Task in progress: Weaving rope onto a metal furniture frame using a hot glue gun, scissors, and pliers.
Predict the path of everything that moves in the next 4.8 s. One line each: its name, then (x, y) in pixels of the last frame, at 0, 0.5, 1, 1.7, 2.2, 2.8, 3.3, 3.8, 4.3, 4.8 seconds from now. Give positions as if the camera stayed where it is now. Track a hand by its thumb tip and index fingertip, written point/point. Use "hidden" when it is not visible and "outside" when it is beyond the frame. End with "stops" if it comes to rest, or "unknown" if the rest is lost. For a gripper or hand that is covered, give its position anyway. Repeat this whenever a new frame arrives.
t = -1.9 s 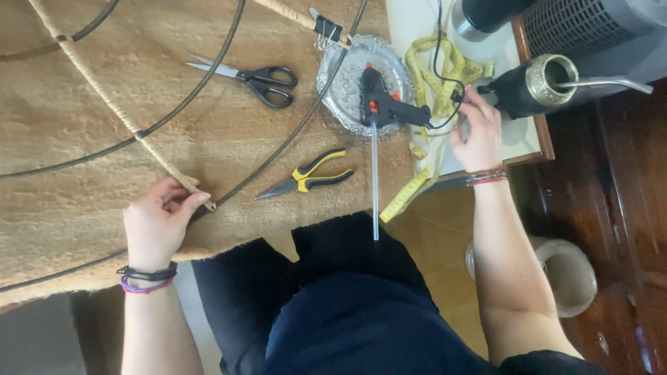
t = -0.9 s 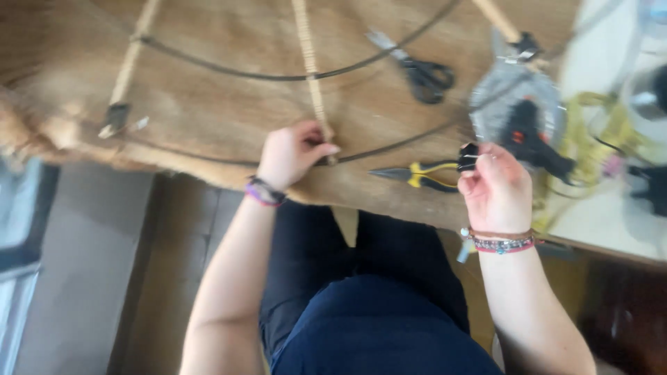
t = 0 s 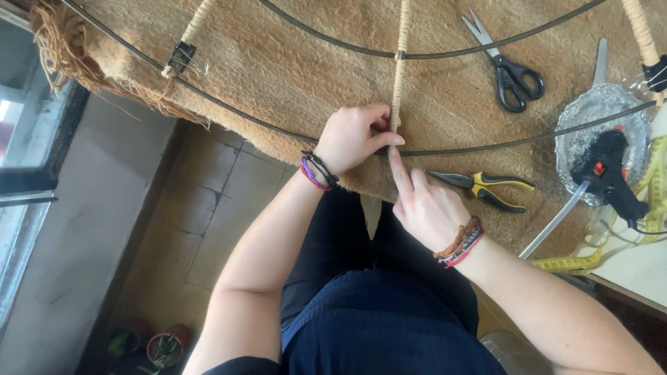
black binder clip: hidden hidden hidden hidden (446, 137) (406, 133) (398, 137) (392, 138) (391, 136) (397, 138)
left hand: (402, 141)/(388, 126) (403, 142)/(390, 127) (403, 141)/(389, 129) (403, 140)/(388, 127) (402, 139)/(390, 124) (393, 158)/(376, 141) (395, 158)/(374, 141) (395, 159)/(373, 140) (396, 160)/(372, 141) (394, 168)/(372, 138)
right hand: (405, 198)/(393, 150) (405, 201)/(392, 150) (405, 202)/(393, 150) (407, 199)/(392, 149) (443, 146)/(437, 123) (416, 141)/(410, 123) (408, 141)/(403, 126) (403, 145)/(399, 127) (403, 144)/(399, 126) (402, 125)/(400, 103)

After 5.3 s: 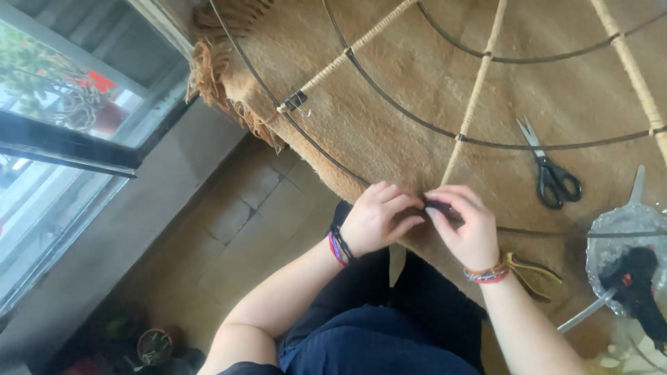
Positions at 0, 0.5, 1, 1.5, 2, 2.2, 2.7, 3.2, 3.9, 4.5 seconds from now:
black binder clip: hidden hidden hidden outside outside outside outside (265, 49) (411, 70) (654, 360)
black binder clip: (295, 101) (295, 101) (295, 101) (295, 101) (295, 101) (295, 101) (295, 101) (299, 101) (438, 76) outside
left hand: (427, 219)/(421, 206) (413, 218)/(414, 212) (394, 211)/(397, 205) (252, 34)/(272, 25) outside outside outside (258, 47)/(266, 63) (408, 87)/(403, 74) outside
right hand: (427, 209)/(426, 195) (486, 237)/(491, 223) (499, 232)/(507, 220) (389, 184)/(387, 163) (240, 62)/(234, 45) (262, 85)/(258, 71) (321, 110)/(325, 106) (305, 108)/(314, 107) (440, 101)/(422, 99) outside/(660, 340)

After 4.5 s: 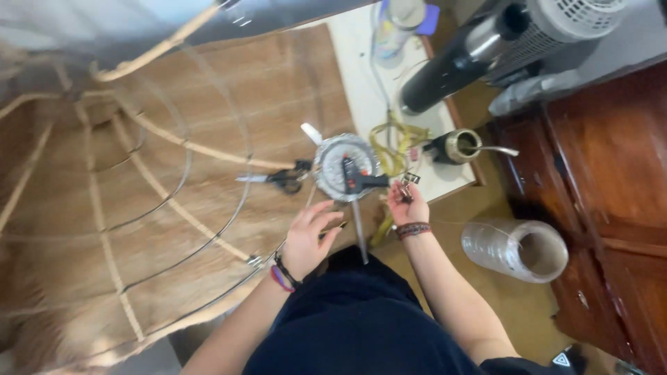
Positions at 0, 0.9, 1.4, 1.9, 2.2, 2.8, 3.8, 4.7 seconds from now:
round metal frame with rope-wrapped spokes: (109, 161) (109, 161) (162, 185) (193, 194) (190, 196) (197, 205) (232, 227) (232, 227)
black binder clip: (303, 167) (303, 167) (303, 167) (303, 167) (303, 167) (303, 167) hidden (264, 243)
left hand: (339, 228)/(341, 215) (309, 229)/(311, 225) (208, 292)/(216, 286) (256, 280)/(244, 274) (252, 267)/(245, 269) (178, 315)/(171, 315) (160, 314)/(143, 318) (267, 265)/(261, 269)
right hand: (410, 183)/(403, 183) (314, 220)/(305, 220) (284, 233)/(285, 225) (285, 231)/(283, 225) (278, 239)/(279, 234) (222, 289)/(220, 285) (252, 275)/(249, 276) (264, 251)/(259, 242)

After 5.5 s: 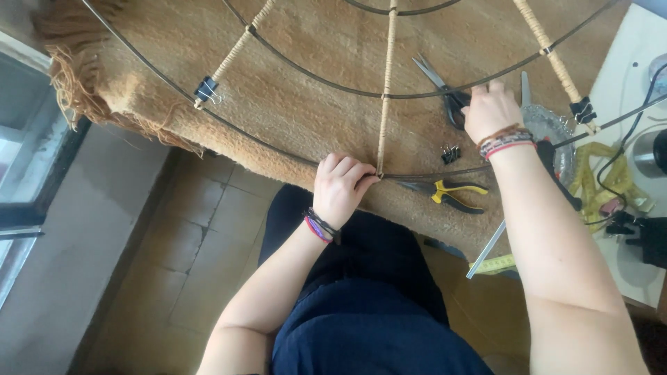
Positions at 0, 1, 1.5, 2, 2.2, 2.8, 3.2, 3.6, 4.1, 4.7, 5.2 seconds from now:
black-handled scissors: (448, 96) (483, 125) (431, 175) (412, 172) (404, 173) (401, 174) (399, 173) (394, 169) (483, 128) (451, 113) (450, 108)
right hand: (463, 110)/(476, 89) (510, 133)/(503, 108) (436, 203)/(439, 186) (414, 199)/(426, 177) (405, 199)/(421, 175) (402, 197)/(419, 177) (397, 198)/(418, 174) (397, 189)/(413, 171) (472, 164)/(503, 140) (445, 150)/(464, 100) (456, 221)/(458, 178)

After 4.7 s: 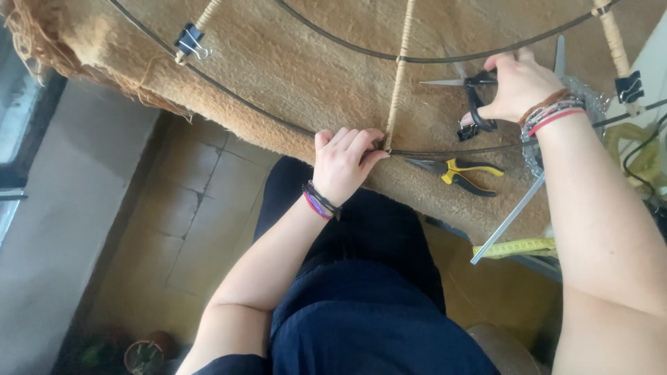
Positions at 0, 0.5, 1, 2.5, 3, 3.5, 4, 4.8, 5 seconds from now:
yellow and black pliers: (454, 172) (454, 172) (457, 186) (425, 147) (427, 146) (425, 140) (424, 147) (453, 179) (448, 173)
right hand: (461, 125)/(489, 68) (465, 205)/(472, 158) (467, 210)/(470, 166) (453, 149)/(454, 148) (453, 150)/(452, 144) (447, 140)/(447, 135) (448, 150)/(449, 143) (462, 192)/(467, 167) (503, 183)/(510, 176)

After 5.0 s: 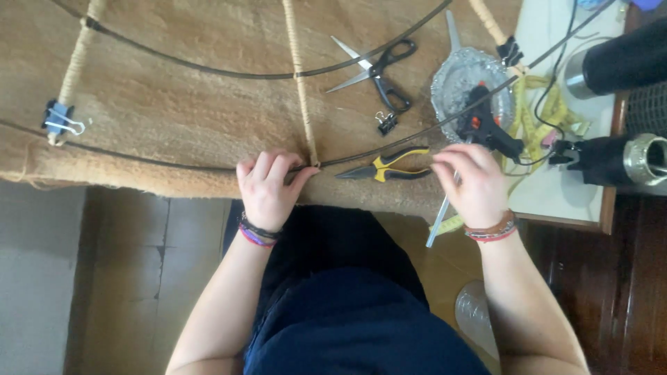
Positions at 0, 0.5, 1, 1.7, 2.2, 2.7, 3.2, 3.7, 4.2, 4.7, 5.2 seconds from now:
black hot glue gun: (486, 123) (500, 114) (523, 137) (375, 131) (368, 145) (369, 142) (364, 140) (377, 148) stops
left hand: (318, 167)/(298, 163) (316, 162)/(298, 166) (316, 161)/(298, 158) (302, 158)/(303, 157) (299, 150)/(303, 157) (293, 149)/(296, 162) (293, 149)/(294, 166) (293, 149)/(300, 158) (287, 152)/(300, 160) (292, 154)/(301, 163) (294, 154)/(302, 163)
right hand: (433, 164)/(437, 157) (526, 139)/(528, 112) (537, 154)/(557, 163) (381, 146)/(386, 159) (374, 147)/(376, 135) (373, 145)/(378, 155) (366, 142)/(376, 162) (383, 157)/(384, 145) (384, 157)/(384, 141) (381, 154)/(374, 137) (381, 157)/(381, 141)

